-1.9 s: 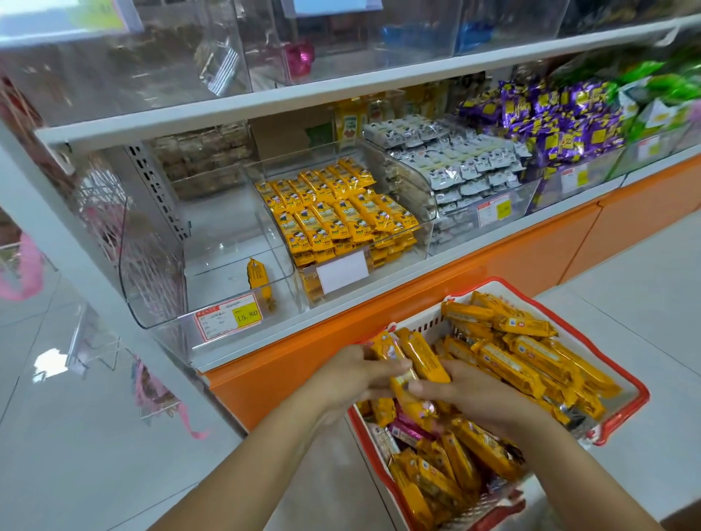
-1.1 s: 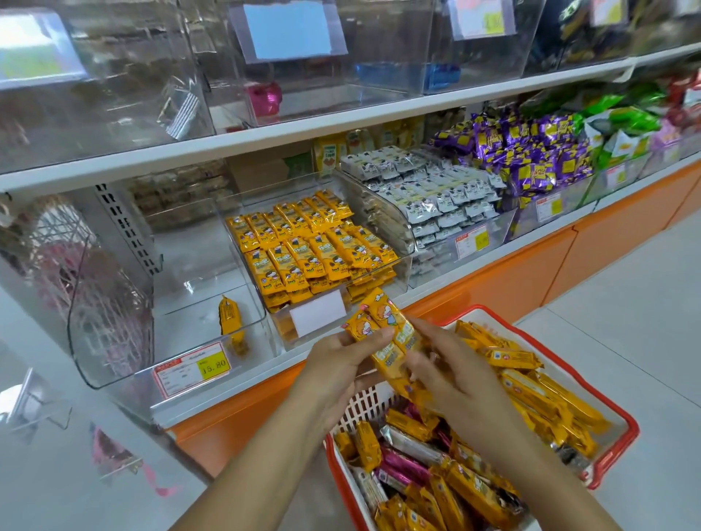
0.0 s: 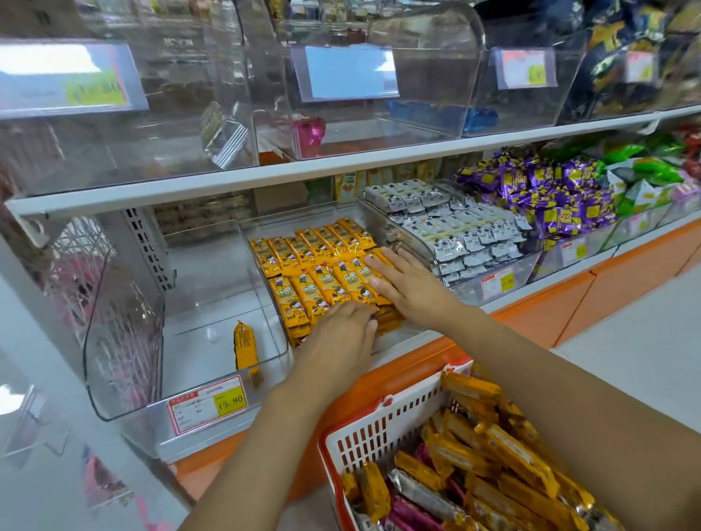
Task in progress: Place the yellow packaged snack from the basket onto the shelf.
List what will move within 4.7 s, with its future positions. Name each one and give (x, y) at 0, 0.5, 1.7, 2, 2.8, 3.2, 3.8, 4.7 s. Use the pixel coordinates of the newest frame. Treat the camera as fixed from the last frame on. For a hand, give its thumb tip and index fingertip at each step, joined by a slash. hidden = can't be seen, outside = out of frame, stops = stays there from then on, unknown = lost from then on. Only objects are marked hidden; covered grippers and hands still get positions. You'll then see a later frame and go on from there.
yellow snack packet: hidden hidden outside outside (392, 446) (392, 446) (353, 401) (207, 297)
yellow snack packet: hidden hidden outside outside (477, 454) (433, 439) (392, 388) (228, 285)
left hand: (374, 313)/(379, 295) (381, 333)/(371, 350) outside (402, 496)/(401, 492) (416, 456)/(415, 430) (426, 460)/(419, 441) (384, 407)/(389, 386) (204, 313)/(230, 317)
right hand: (369, 280)/(366, 258) (404, 329)/(419, 345) outside (454, 525)/(441, 488) (411, 378)/(447, 395) (372, 343)/(411, 347) (397, 391)/(373, 342) (205, 322)/(236, 285)

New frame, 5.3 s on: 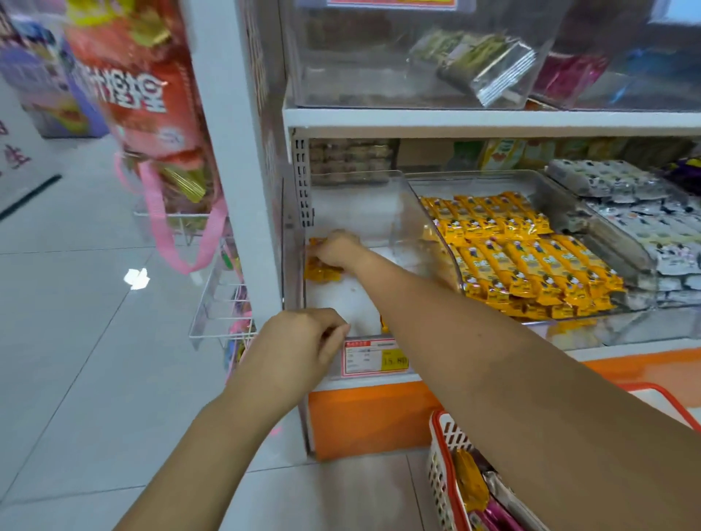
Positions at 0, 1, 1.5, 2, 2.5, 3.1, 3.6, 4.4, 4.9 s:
yellow snack packet: hidden (366, 276) (343, 264) stops
yellow snack packet: hidden hidden hidden hidden outside (511, 523) (520, 463) (420, 322) (364, 267)
yellow snack packet: hidden hidden hidden hidden hidden (553, 517) (557, 462) (443, 303) (412, 282)
left hand: (351, 322)/(349, 333) (347, 318)/(347, 323) (346, 319)/(346, 326) (476, 511)/(469, 501) outside (545, 528)/(509, 526) (573, 479)/(557, 448) (465, 326)/(461, 326) (362, 320)/(365, 327)
right hand: (314, 250)/(324, 264) (358, 272)/(373, 280) (351, 248)/(346, 258) (499, 491)/(529, 511) outside outside (616, 464)/(594, 429) (437, 385)/(470, 293) (362, 265)/(376, 245)

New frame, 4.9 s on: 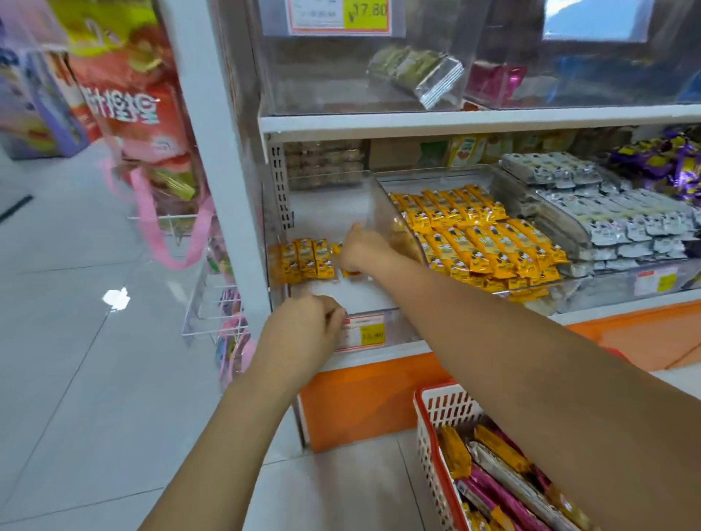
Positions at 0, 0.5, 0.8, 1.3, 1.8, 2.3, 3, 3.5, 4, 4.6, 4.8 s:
yellow snack packet: (385, 268) (364, 257) (354, 251) stops
yellow snack packet: (455, 451) (455, 451) (455, 451) (455, 451) (449, 445) (483, 458) (477, 422) (453, 400) (339, 265) (293, 299) (294, 299)
yellow snack packet: hidden (501, 447) (501, 447) (501, 447) (501, 447) (507, 455) (520, 409) (480, 383) (359, 249) (313, 306) (313, 298)
left hand: (341, 301)/(345, 309) (340, 303)/(343, 309) (396, 315)/(391, 337) (434, 477)/(427, 478) (440, 462)/(450, 462) (448, 463)/(449, 462) (499, 413)/(493, 407) (480, 389)/(480, 377) (335, 265)/(351, 283) (274, 318)/(291, 305) (283, 315)/(293, 307)
right hand: (340, 257)/(352, 239) (343, 241)/(342, 250) (417, 301)/(441, 320) (461, 487)/(460, 424) (459, 461)/(450, 433) (496, 460)/(501, 443) (546, 415)/(514, 416) (500, 382)/(489, 353) (336, 289)/(358, 242) (295, 305)/(313, 306) (312, 282)/(320, 292)

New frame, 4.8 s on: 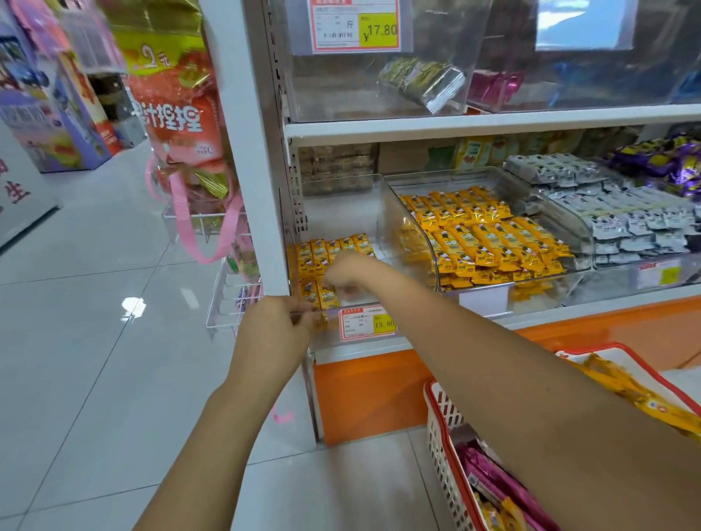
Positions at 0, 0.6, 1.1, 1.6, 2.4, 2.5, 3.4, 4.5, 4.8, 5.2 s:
pair of yellow snack packets: hidden outside outside outside (487, 303) (460, 284) (354, 292) (353, 286) stops
left hand: (302, 304)/(311, 297) (457, 457)/(448, 457) (444, 486)/(463, 451) (458, 488)/(464, 459) (488, 340)/(495, 336) (470, 313)/(475, 311) (351, 304)/(353, 287) (457, 483)/(476, 454) (460, 487)/(479, 457) (466, 491)/(476, 460)
right hand: (327, 278)/(334, 286) (494, 474)/(496, 478) outside/(470, 493) outside/(473, 503) (471, 289)/(462, 233) (442, 266)/(433, 226) (336, 283)/(353, 274) outside/(486, 488) outside/(461, 495) outside/(466, 504)

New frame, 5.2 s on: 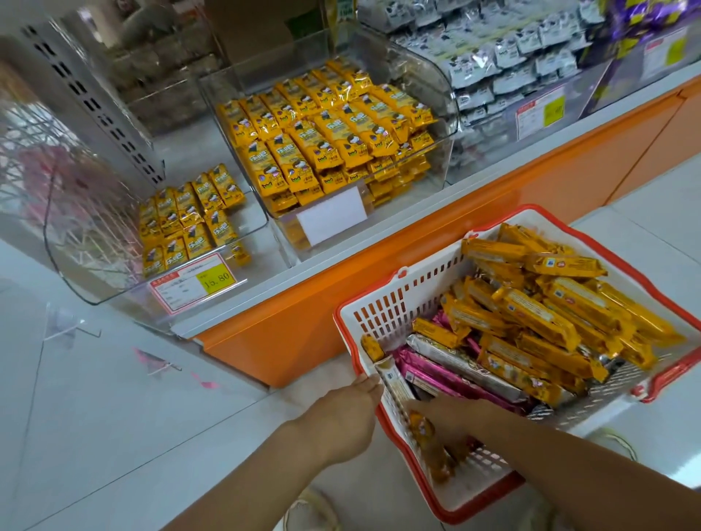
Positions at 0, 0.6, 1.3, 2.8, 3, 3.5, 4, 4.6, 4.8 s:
yellow snack packet: (428, 443) (392, 409) (331, 439) (219, 242) (240, 234) (226, 231) (237, 224) stops
yellow snack packet: (456, 443) (430, 413) (431, 391) hidden hidden hidden hidden (256, 215) (256, 215)
left hand: (373, 406)/(386, 371) (425, 404)/(418, 396) (388, 420)/(427, 390) (163, 285)/(171, 274) (176, 283)/(178, 264) (175, 287)/(173, 256) (181, 280)/(171, 249) (355, 373)/(373, 347) (364, 385)/(383, 356)
right hand: (429, 453)/(402, 401) (402, 391)/(389, 365) (433, 342)/(401, 315) (220, 220)/(229, 208) (218, 222)/(222, 191) (246, 219)/(236, 225) (213, 212)/(228, 216) (487, 370)/(483, 376) (482, 378)/(491, 345)

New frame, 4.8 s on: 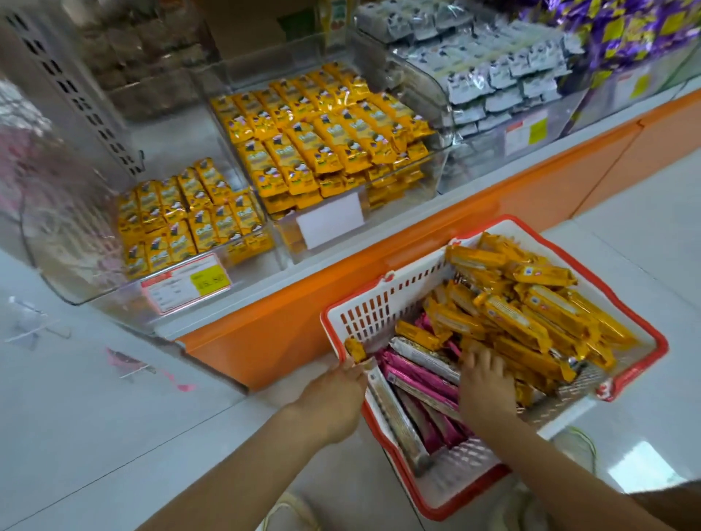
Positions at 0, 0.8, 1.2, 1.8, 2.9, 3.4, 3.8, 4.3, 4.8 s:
yellow snack packet: hidden (478, 383) (456, 376) (338, 295) (148, 208) (115, 194) (94, 193) (125, 192) (103, 207)
yellow snack packet: hidden (490, 364) (477, 369) (378, 289) (217, 239) (191, 108) (126, 169) (129, 175) (130, 179)
left hand: (352, 387)/(370, 359) (355, 405)/(362, 397) (387, 403)/(382, 400) (330, 276)/(357, 279) (123, 164)/(188, 187) (121, 185)/(143, 178) (115, 182)/(151, 182) (132, 253)/(150, 270) (128, 257)/(141, 283)
right hand: (462, 380)/(471, 348) (490, 406)/(496, 351) (455, 399)/(463, 378) (372, 350)/(345, 245) (167, 222)/(177, 143) (199, 61)/(213, 93) (131, 237)/(104, 133) (122, 199)/(136, 167) (122, 182)/(139, 179)

